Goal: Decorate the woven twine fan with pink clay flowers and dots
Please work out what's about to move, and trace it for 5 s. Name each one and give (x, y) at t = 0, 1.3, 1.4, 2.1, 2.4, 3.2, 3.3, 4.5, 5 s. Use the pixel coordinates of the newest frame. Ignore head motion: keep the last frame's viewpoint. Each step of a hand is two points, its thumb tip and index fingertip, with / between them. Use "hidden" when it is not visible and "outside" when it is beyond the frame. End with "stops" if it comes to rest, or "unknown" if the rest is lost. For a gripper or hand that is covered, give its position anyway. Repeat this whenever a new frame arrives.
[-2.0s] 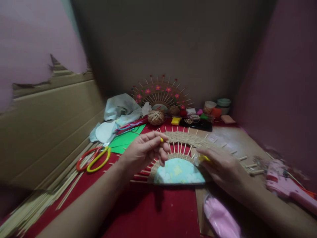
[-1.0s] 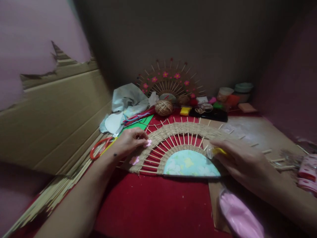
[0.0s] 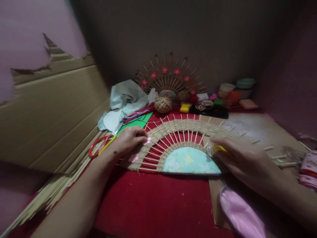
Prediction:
bag of yellow clay: (216, 149) (216, 148) (216, 148) (217, 148) (217, 148) (228, 139) (229, 139) (247, 147) (239, 148)
bag of pink clay: (241, 213) (241, 213) (241, 213) (241, 213) (241, 213) (241, 213) (241, 213) (237, 186) (222, 159)
right hand: (220, 150)/(210, 142) (221, 150)/(210, 142) (221, 151)/(209, 142) (221, 151)/(209, 143) (220, 151)/(209, 142) (231, 140)/(222, 132) (231, 140)/(222, 132) (235, 140)/(223, 137) (211, 171)/(208, 151)

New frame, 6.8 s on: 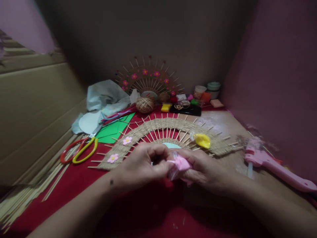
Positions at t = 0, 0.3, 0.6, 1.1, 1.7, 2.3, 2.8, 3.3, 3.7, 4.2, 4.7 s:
bag of pink clay: (180, 165) (180, 159) (180, 162) (181, 161) (186, 154) (188, 152) stops
small pink clay ball: hidden (154, 146) (161, 141) (157, 135) (154, 134) (151, 133) (153, 134) hidden hidden hidden hidden
left hand: (174, 165)/(171, 168) (158, 147)/(156, 152) (160, 141)/(161, 145) (157, 135)/(159, 132) (153, 130)/(157, 135) (154, 130)/(158, 135) (155, 131)/(159, 134) (165, 152)/(164, 149) (164, 152)/(165, 152) (165, 149)/(166, 151) (164, 148)/(166, 149)
right hand: (176, 172)/(173, 171) (177, 168)/(176, 168) (176, 170)/(174, 169) (176, 168)/(173, 168) (180, 162)/(169, 151) (180, 157)/(173, 149) (179, 157)/(172, 147) (182, 155)/(174, 147) (182, 155)/(178, 152) (182, 156)/(177, 150) (182, 157)/(176, 151)

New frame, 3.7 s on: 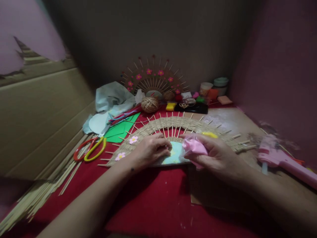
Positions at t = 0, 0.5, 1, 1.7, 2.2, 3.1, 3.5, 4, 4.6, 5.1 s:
bag of pink clay: (195, 148) (195, 149) (194, 149) (192, 150) (189, 155) (188, 159) (188, 155) (189, 155) stops
small pink clay ball: hidden hidden hidden hidden hidden hidden (167, 140) (175, 145) (166, 142) (162, 141)
left hand: (170, 150)/(170, 150) (170, 148)/(172, 149) (169, 146)/(172, 147) (168, 140)/(169, 140) (177, 155)/(183, 150) (177, 161)/(178, 161) (170, 142)/(173, 139) (174, 148)/(176, 148) (169, 146)/(176, 141) (160, 131)/(164, 142)
right hand: (188, 153)/(183, 150) (188, 154)/(182, 149) (187, 156)/(181, 150) (187, 157)/(178, 148) (184, 162)/(173, 147) (183, 167)/(179, 165) (185, 163)/(175, 155) (185, 163)/(181, 160) (188, 161)/(178, 155) (185, 160)/(176, 150)

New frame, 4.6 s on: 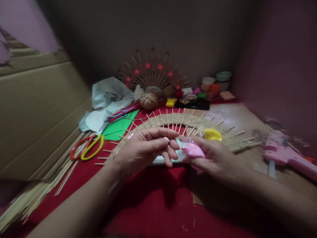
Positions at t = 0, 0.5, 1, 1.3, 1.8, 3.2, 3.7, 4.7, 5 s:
bag of pink clay: (193, 151) (192, 151) (194, 150) (194, 149) (195, 148) (194, 149) (194, 150) (189, 158) (188, 160)
small pink clay ball: (166, 139) (162, 138) (158, 137) hidden hidden hidden (158, 145) hidden hidden
left hand: (169, 143)/(177, 138) (160, 128)/(164, 139) (165, 142)/(160, 139) (162, 134)/(166, 131) (163, 138)/(162, 138) (161, 148)/(161, 147) (161, 140)/(160, 145) (178, 161)/(178, 159) (179, 163)/(176, 168)
right hand: (190, 160)/(179, 153) (186, 158)/(177, 148) (186, 156)/(179, 149) (187, 155)/(181, 151) (187, 155)/(187, 155) (186, 155)/(183, 153) (186, 157)/(180, 151) (187, 164)/(176, 156) (187, 167)/(179, 165)

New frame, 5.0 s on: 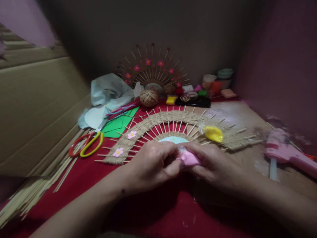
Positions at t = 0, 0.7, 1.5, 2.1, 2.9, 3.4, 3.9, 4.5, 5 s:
bag of pink clay: (189, 157) (191, 152) (191, 152) (191, 152) (191, 152) (192, 150) (197, 142) (204, 135) (203, 137)
small pink clay ball: hidden (168, 139) (165, 135) (165, 133) (161, 134) hidden hidden hidden hidden
left hand: (180, 160)/(177, 165) (169, 139)/(167, 143) (167, 136)/(167, 137) (165, 134)/(168, 128) (163, 134)/(163, 133) (162, 129)/(160, 130) (164, 128)/(164, 130) (170, 134)/(174, 136) (175, 144)/(176, 141)
right hand: (188, 164)/(180, 162) (188, 160)/(178, 155) (188, 160)/(180, 158) (187, 160)/(181, 157) (186, 159)/(178, 155) (188, 157)/(187, 158) (187, 149)/(185, 147) (191, 139)/(190, 138) (190, 140)/(190, 138)

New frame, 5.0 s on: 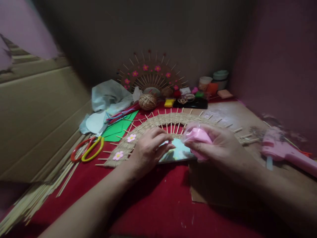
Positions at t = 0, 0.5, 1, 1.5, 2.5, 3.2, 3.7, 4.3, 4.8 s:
bag of pink clay: (198, 138) (197, 138) (191, 147) (188, 155) stops
left hand: (173, 146)/(173, 143) (175, 147)/(175, 145) (169, 142)/(173, 138) (179, 154)/(186, 147) (161, 141)/(163, 140) (162, 133)/(166, 132) (159, 130)/(164, 132) (161, 137)/(160, 134) (161, 135)/(165, 131)
right hand: (185, 141)/(186, 139) (185, 142)/(185, 141) (183, 153)/(177, 147) (181, 164)/(178, 160) (183, 161)/(184, 164) (182, 161)/(181, 162) stops

